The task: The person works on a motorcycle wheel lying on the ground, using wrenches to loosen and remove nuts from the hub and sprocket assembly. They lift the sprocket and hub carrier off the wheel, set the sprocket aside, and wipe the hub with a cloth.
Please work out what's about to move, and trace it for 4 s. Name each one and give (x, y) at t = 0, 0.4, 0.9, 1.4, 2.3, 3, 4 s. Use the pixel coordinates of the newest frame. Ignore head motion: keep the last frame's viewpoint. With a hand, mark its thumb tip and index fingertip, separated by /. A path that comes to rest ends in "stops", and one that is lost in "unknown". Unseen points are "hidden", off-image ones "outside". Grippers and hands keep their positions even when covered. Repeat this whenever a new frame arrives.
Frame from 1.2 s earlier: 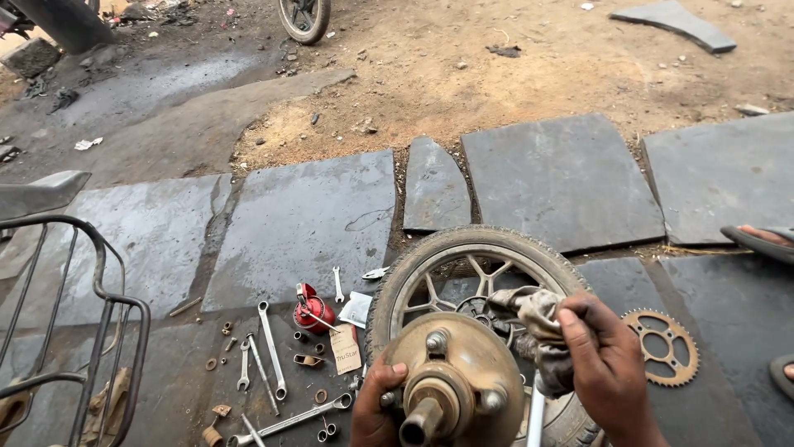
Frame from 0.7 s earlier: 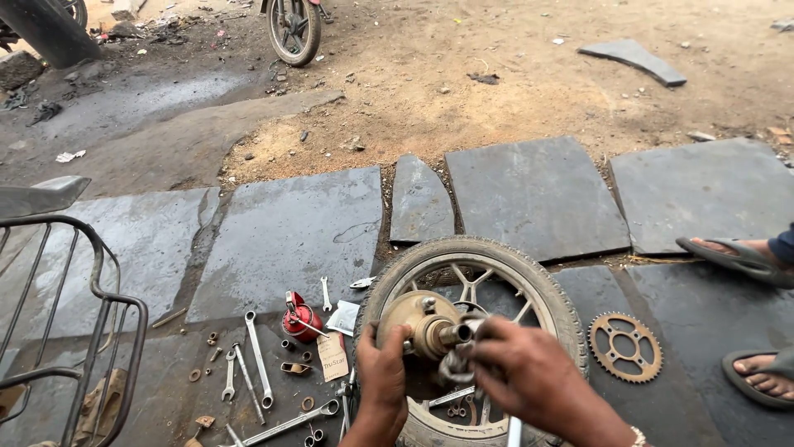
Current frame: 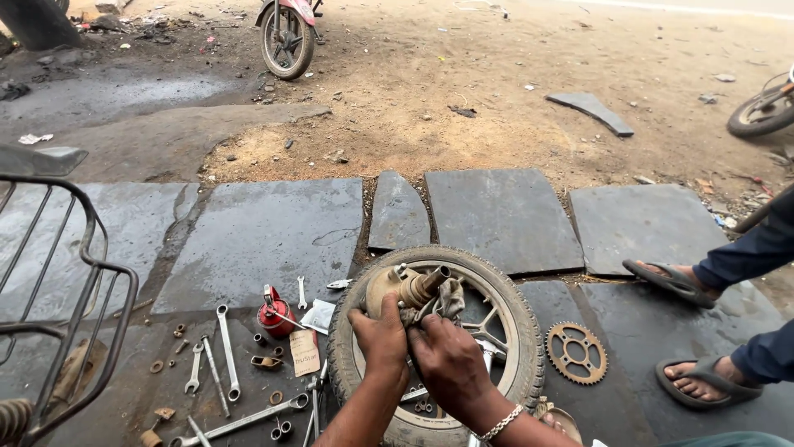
round metal hub carrier with axle sleeve: (399, 292) (378, 294) (408, 351) (440, 327) (433, 319) (436, 322) (381, 348)
dirty grey cloth: (447, 302) (457, 431) outside stops
left hand: (389, 292)/(372, 298) (364, 292)/(340, 293) (401, 353)/(362, 345) (414, 382)/(388, 361) (399, 377)/(391, 371) (400, 372)/(393, 354) (408, 391)/(398, 354)
right hand: (421, 341)/(417, 328) (448, 419)/(466, 416) (403, 392)/(409, 355) (441, 343)/(452, 310) (443, 333)/(433, 300) (431, 346)/(447, 306) (373, 369)/(387, 344)

